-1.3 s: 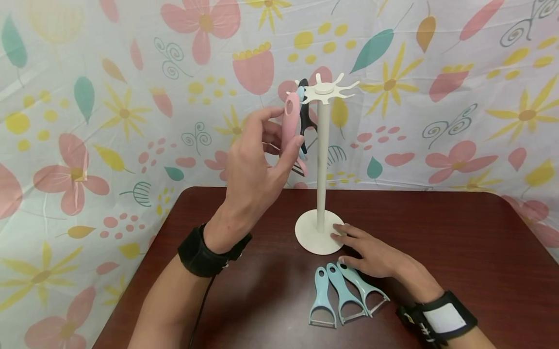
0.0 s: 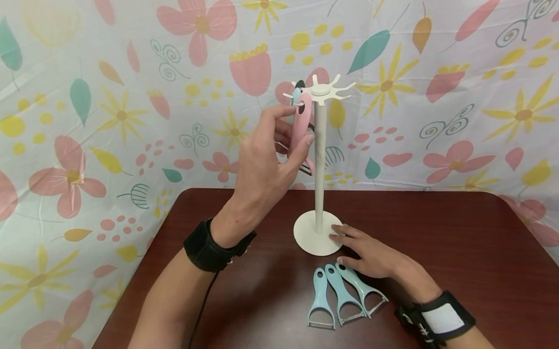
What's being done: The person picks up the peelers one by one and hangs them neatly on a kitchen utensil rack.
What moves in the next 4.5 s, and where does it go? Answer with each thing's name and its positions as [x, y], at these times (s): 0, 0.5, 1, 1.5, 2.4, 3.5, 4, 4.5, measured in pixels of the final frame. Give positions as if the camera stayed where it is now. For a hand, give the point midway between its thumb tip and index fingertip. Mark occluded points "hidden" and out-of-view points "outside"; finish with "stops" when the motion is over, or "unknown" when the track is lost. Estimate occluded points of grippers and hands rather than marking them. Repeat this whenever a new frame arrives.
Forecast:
left hand: [312, 123] [311, 124] [304, 132] [296, 155] [307, 211] [320, 237] [319, 244] unknown

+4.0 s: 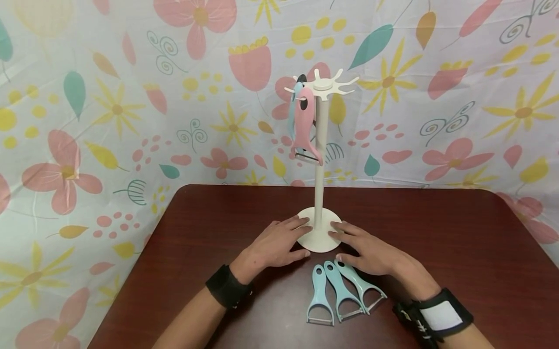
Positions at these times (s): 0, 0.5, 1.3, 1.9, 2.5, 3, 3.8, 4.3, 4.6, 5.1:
mint green peeler: [359, 281] [359, 281] [359, 281] [359, 281] [359, 281] [353, 277] [353, 276] [355, 276] [356, 275] [361, 267]
right hand: [342, 245] [342, 244] [346, 243] [349, 251] [357, 266] [356, 272] [358, 276] [359, 277] [360, 276] [365, 268]

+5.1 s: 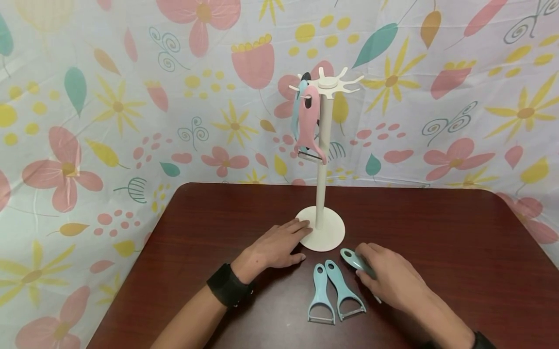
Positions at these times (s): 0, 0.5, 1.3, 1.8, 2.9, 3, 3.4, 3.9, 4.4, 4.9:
mint green peeler: [362, 267] [359, 251] [349, 223] [344, 201] [343, 149] [344, 143] [339, 128] [332, 121] stops
right hand: [366, 268] [362, 248] [354, 222] [352, 200] [356, 145] [356, 140] [351, 124] [345, 120] stops

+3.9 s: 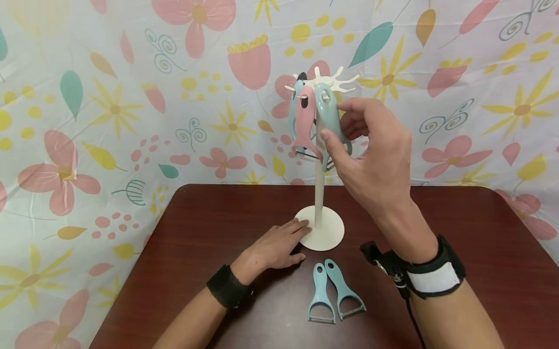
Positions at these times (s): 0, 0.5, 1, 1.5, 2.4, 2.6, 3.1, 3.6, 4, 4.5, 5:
right hand: [341, 119] [342, 119] [341, 121] [343, 134] [361, 160] [363, 164] [365, 174] [363, 211] [360, 240] [351, 265] [350, 278]

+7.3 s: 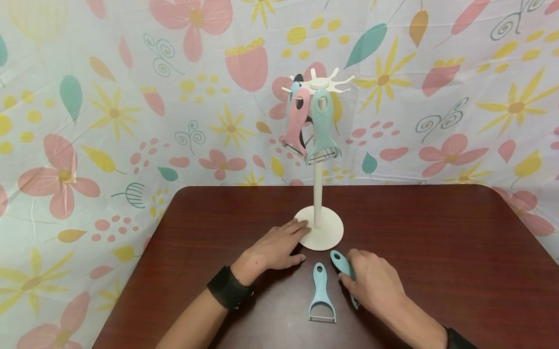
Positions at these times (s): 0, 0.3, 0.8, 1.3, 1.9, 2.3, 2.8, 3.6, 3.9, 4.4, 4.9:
light blue peeler: [348, 271] [350, 259] [350, 240] [352, 226] [353, 207] [356, 197] [358, 187] [371, 162] [373, 151] [373, 134] [361, 118]
right hand: [354, 273] [356, 260] [355, 240] [358, 225] [358, 206] [361, 196] [365, 183] [379, 157] [380, 147] [383, 130] [370, 117]

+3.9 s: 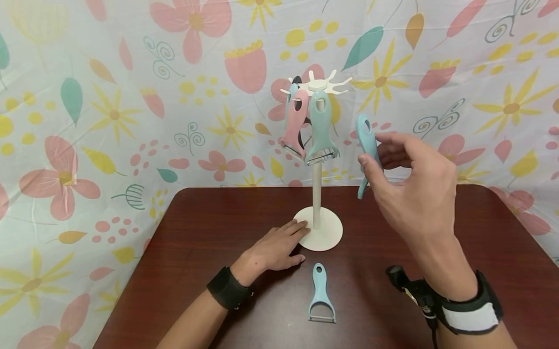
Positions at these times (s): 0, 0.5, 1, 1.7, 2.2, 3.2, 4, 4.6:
light blue peeler: [370, 151] [370, 134] [358, 119] [348, 116] [344, 119] [339, 119] stops
right hand: [377, 147] [380, 131] [367, 118] [355, 113] [351, 118] [358, 147] [360, 184] [358, 209]

